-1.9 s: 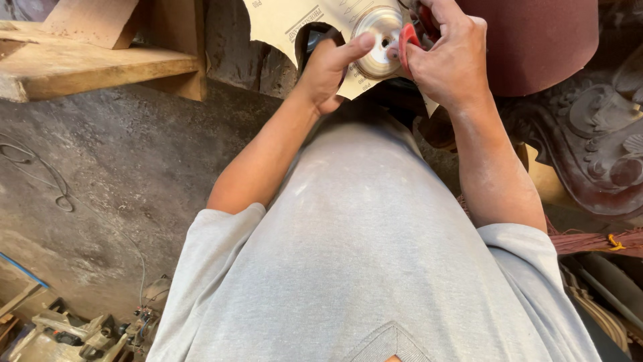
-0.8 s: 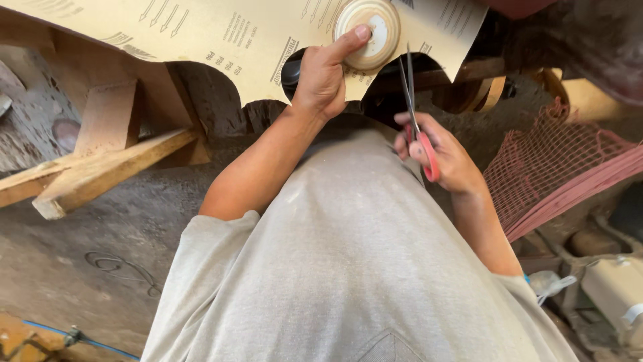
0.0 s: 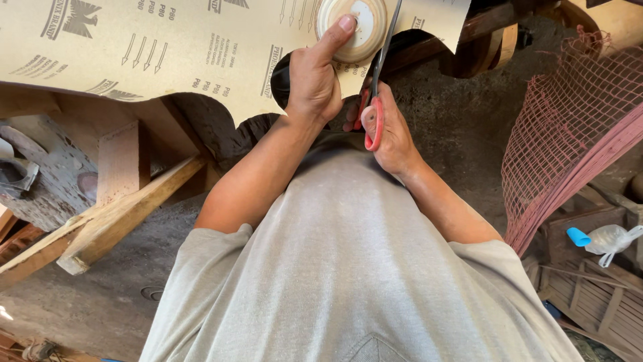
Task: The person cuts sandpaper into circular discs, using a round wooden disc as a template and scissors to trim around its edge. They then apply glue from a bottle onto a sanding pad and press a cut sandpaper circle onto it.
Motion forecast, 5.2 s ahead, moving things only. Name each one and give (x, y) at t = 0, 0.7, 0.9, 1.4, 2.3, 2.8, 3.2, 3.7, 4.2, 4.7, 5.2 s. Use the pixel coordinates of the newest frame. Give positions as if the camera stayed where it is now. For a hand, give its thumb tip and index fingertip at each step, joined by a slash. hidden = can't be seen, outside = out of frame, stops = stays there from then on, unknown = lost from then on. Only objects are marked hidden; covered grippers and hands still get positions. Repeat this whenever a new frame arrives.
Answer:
red-handled scissors: (377, 75) (375, 77) (374, 78) (381, 78) (382, 76) (382, 67) (386, 69) (386, 71) (389, 72) (381, 73) (372, 71)
round wooden disc: (353, 24) (351, 30) (351, 31) (353, 37) (349, 46) (344, 40) (346, 45) (346, 50) (348, 55) (343, 64) (333, 65)
partly unrolled maroon sandpaper roll with tan backing: (246, 42) (247, 49) (247, 51) (249, 58) (253, 57) (246, 53) (252, 54) (256, 52) (267, 50) (274, 47) (265, 46)
left hand: (345, 24)/(350, 8) (344, 29)/(350, 15) (345, 30)/(352, 19) (346, 37)/(352, 24) (342, 50)/(351, 43) (338, 47)/(349, 41) (338, 48)/(347, 38) (339, 54)/(350, 48) (343, 61)/(353, 50) (337, 69)/(343, 57) (327, 69)/(330, 57)
right hand: (367, 106)/(354, 87) (363, 106)/(354, 83) (360, 108)/(355, 88) (373, 111)/(359, 90) (375, 113)/(360, 99) (389, 104)/(361, 85) (391, 107)/(367, 85) (390, 110)/(366, 86) (409, 106)/(372, 92) (403, 107)/(367, 96) (394, 106)/(364, 99)

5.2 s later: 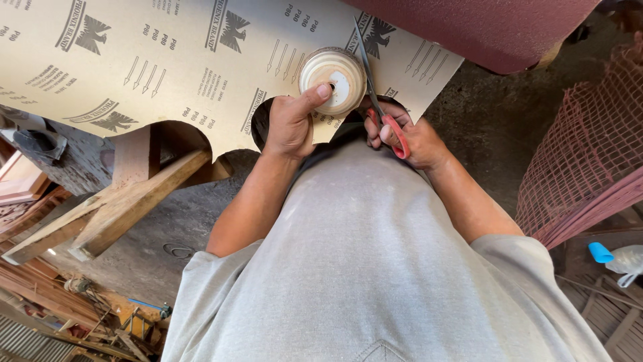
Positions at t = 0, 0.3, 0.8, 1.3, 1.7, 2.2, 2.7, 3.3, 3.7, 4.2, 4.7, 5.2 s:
red-handled scissors: (371, 90) (370, 90) (395, 105) (350, 99) (337, 111) (336, 116) (339, 116) (344, 114) (349, 108) (355, 108) stops
round wooden disc: (332, 82) (332, 83) (336, 67) (310, 99) (299, 109) (299, 115) (302, 117) (305, 114) (310, 114) (315, 114) stops
partly unrolled maroon sandpaper roll with tan backing: (266, 60) (267, 60) (252, 68) (247, 77) (253, 78) (258, 80) (260, 81) (263, 80) (265, 80) (269, 82) stops
left hand: (324, 88)/(331, 72) (324, 87)/(331, 73) (334, 69)/(343, 57) (306, 100)/(315, 84) (294, 113)/(300, 96) (293, 118)/(299, 103) (295, 120)/(301, 105) (297, 119)/(299, 100) (303, 121)/(309, 103) (310, 119)/(315, 103) (311, 121)/(316, 101) (309, 125)/(312, 104)
right hand: (385, 131)/(363, 113) (384, 130)/(369, 114) (425, 126)/(390, 110) (376, 112)/(349, 123) (360, 132)/(334, 136) (355, 142)/(330, 134) (359, 144)/(334, 137) (357, 146)/(336, 129) (369, 137)/(344, 125) (377, 130)/(352, 123) (380, 127)/(354, 121) (373, 141)/(349, 123)

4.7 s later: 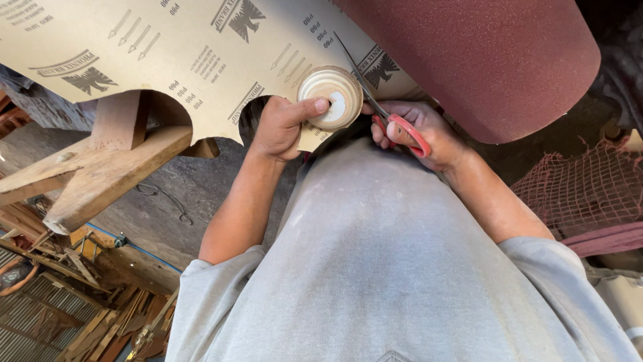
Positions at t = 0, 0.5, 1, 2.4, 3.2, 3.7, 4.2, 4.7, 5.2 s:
red-handled scissors: (371, 99) (371, 103) (372, 99) (402, 84) (404, 93) (409, 93) (411, 86) (410, 75) (395, 79)
round wooden disc: (330, 99) (328, 101) (331, 104) (361, 99) (360, 107) (364, 108) (366, 103) (369, 95) (354, 98)
partly unrolled maroon sandpaper roll with tan backing: (289, 50) (290, 53) (294, 53) (326, 53) (324, 61) (327, 62) (331, 54) (332, 53) (319, 54)
left hand: (323, 104)/(333, 83) (320, 107)/(328, 84) (322, 111)/(330, 83) (357, 106)/(364, 81) (354, 113)/(362, 89) (357, 116)/(365, 91) (359, 110)/(368, 82) (365, 104)/(375, 80) (351, 104)/(359, 82)
right hand: (391, 129)/(365, 112) (380, 140)/(360, 113) (385, 142)/(363, 108) (429, 114)/(407, 103) (425, 123)/(409, 111) (429, 135)/(408, 104) (434, 127)/(414, 95) (435, 105)/(417, 87) (418, 126)/(401, 91)

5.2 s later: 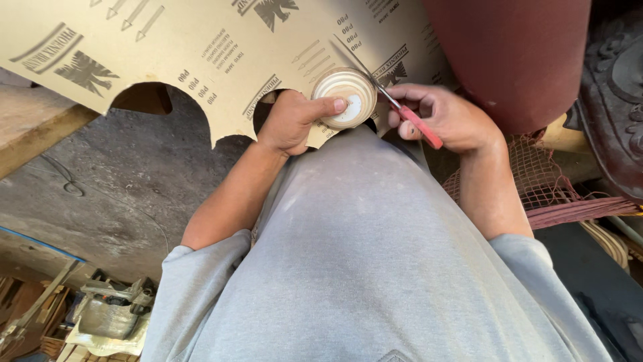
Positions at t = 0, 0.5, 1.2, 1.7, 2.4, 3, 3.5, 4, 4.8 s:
red-handled scissors: (382, 88) (418, 84) (412, 88) (431, 127) (436, 27) (466, 2) (427, 12) outside outside
round wooden disc: (344, 99) (379, 88) (353, 39) (360, 44) (373, 44) (394, 24) (368, 24) (355, 25) outside
partly unrolled maroon sandpaper roll with tan backing: (316, 46) (373, 14) (424, 14) (428, 26) (419, 2) outside (412, 46) (411, 52) (415, 35)
left hand: (342, 105)/(349, 83) (379, 91)/(387, 74) (361, 36)/(368, 16) (366, 43)/(370, 24) (389, 34)/(391, 7) outside (371, 2)/outside (358, 10)/outside (341, 3)/outside
right hand: (398, 138)/(381, 98) (431, 132)/(408, 104) (448, 112)/(388, 109) (445, 148)/(416, 145) (397, 45)/(439, 23) (413, 20)/outside (385, 26)/(425, 15) outside (612, 4)/outside

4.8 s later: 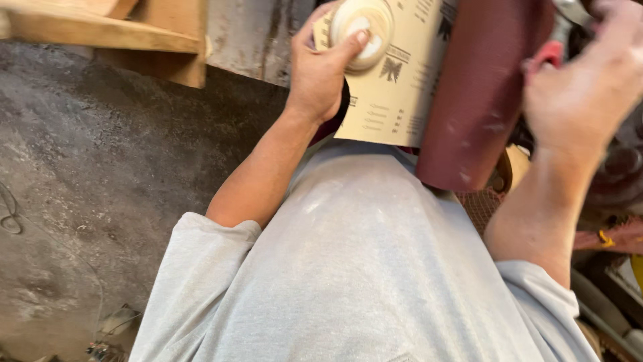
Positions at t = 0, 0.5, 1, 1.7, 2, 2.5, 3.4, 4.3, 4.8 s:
red-handled scissors: (559, 28) (473, 23) (417, 28) (392, 104) (377, 99) (357, 94) (368, 40) (367, 48) (365, 49)
round wooden disc: (361, 32) (343, 26) (314, 34) (304, 60) (304, 65) (304, 68) (320, 58) (323, 62) (322, 63)
partly unrolled maroon sandpaper roll with tan backing: (417, 65) (393, 65) (377, 77) (392, 67) (391, 69) (388, 71) (422, 59) (426, 66) (425, 69)
left hand: (365, 34)/(359, 7) (347, 26)/outside (314, 33)/(304, 5) (304, 58)/(296, 41) (306, 66)/(295, 46) (300, 63)/(294, 47) (316, 57)/(314, 38) (320, 59)/(316, 42) (318, 62)/(311, 43)
right hand: (551, 62)/(598, 20) (481, 20)/(483, 27) outside/(392, 6) (419, 95)/(389, 132) (403, 90)/(370, 129) (380, 92)/(342, 117) (345, 60)/(359, 27) (343, 54)/(358, 40) (341, 54)/(354, 45)

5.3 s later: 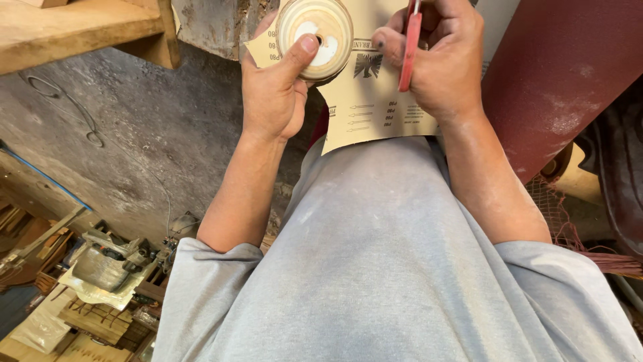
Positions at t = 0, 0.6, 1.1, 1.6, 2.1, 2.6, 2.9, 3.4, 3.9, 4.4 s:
red-handled scissors: (415, 14) (427, 95) (364, 63) (364, 64) (361, 64) (363, 61) (366, 58) (368, 56) (374, 50) (388, 48)
round wooden disc: (313, 38) (318, 33) (314, 39) (317, 46) (317, 43) (319, 40) (319, 39) (320, 35) (326, 39) (335, 40)
partly unrolled maroon sandpaper roll with tan backing: (392, 70) (440, 43) (428, 39) (431, 43) (430, 49) (432, 46) (433, 45) (437, 42) (445, 33) (455, 22)
left hand: (309, 39)/(305, 6) (313, 32)/(311, 5) (308, 37)/(304, 10) (310, 46)/(306, 18) (309, 45)/(303, 16) (310, 44)/(305, 14) (311, 41)/(306, 9) (312, 39)/(308, 4) (317, 43)/(314, 10) (327, 50)/(322, 12)
right hand: (379, 36)/(397, 13) (470, 116)/(421, 133) (377, 81)/(341, 88) (375, 97)/(345, 88) (369, 100)/(344, 85) (372, 97)/(346, 82) (376, 96)/(348, 81) (373, 93)/(351, 73) (386, 98)/(360, 69) (410, 98)/(373, 72)

